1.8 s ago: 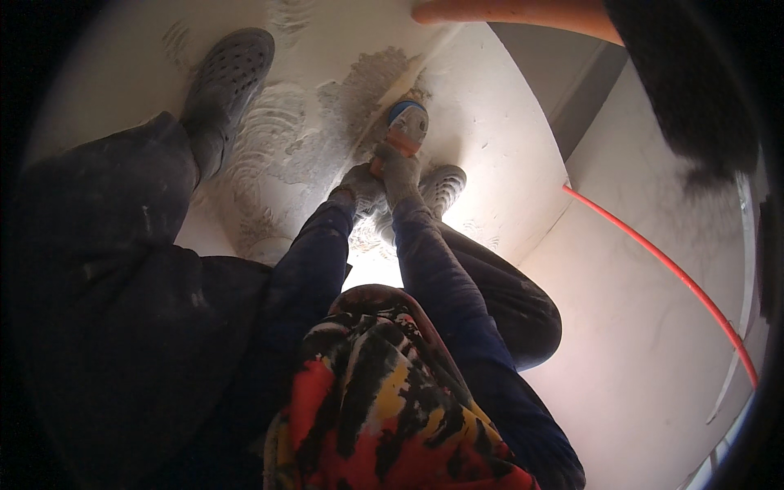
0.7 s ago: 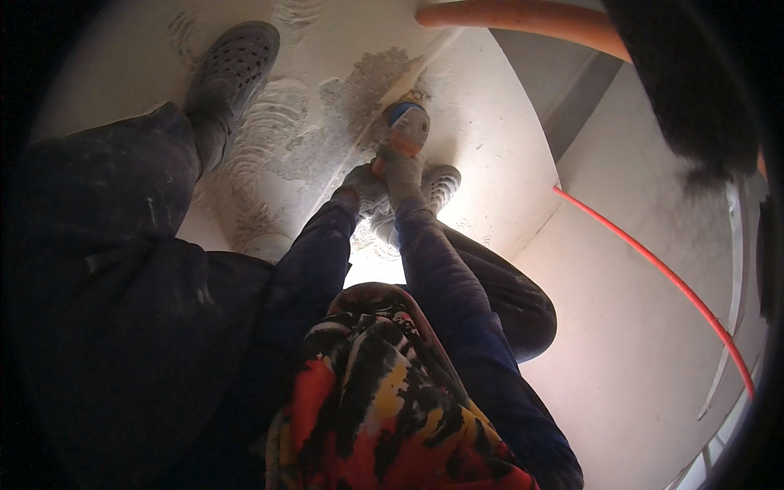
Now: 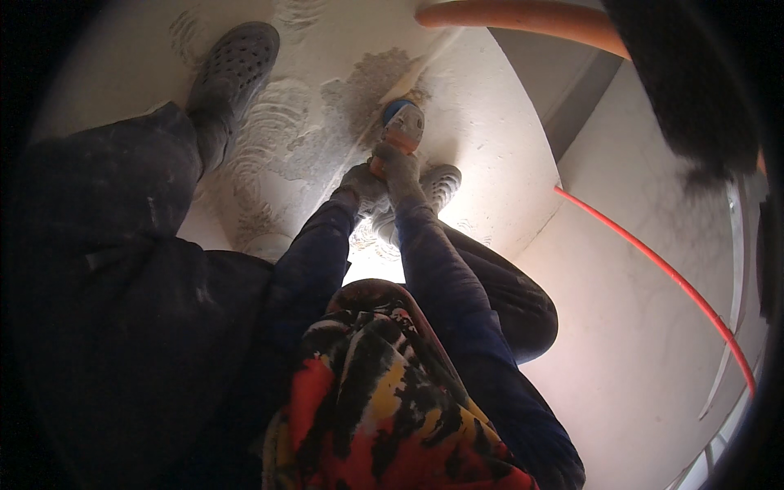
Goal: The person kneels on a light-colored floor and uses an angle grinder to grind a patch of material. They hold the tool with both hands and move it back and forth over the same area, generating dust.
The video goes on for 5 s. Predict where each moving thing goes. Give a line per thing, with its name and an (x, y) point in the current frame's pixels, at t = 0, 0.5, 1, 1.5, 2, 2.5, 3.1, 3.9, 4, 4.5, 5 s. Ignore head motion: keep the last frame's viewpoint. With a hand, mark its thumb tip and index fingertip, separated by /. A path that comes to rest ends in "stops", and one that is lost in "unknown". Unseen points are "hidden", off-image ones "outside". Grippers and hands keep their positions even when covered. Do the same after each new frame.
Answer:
orange and silver angle grinder with blue disc: (399, 135) (409, 146) (396, 139) (411, 157) (392, 139) (397, 141) (398, 141) (396, 141) (403, 139) stops
right hand: (381, 147)/(384, 145) (386, 155)/(389, 156) (378, 152)/(383, 151) (393, 162)/(396, 162) (375, 153)/(380, 151) (376, 153)/(381, 152) (378, 154)/(383, 153) (377, 154)/(383, 153) (380, 149)/(385, 148) (383, 147)/(390, 146) (382, 144)/(389, 140)

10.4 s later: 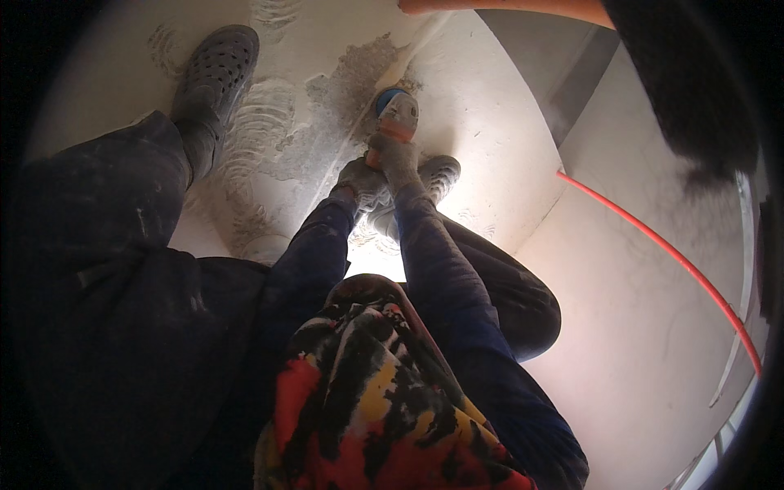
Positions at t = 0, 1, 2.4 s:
orange and silver angle grinder with blue disc: (396, 125) (411, 123) (415, 115)
left hand: (388, 186)/(375, 171) (404, 176)/(393, 164) (388, 178)/(388, 147)
right hand: (373, 137)/(379, 138) (386, 135)/(396, 138) (397, 128)/(389, 120)

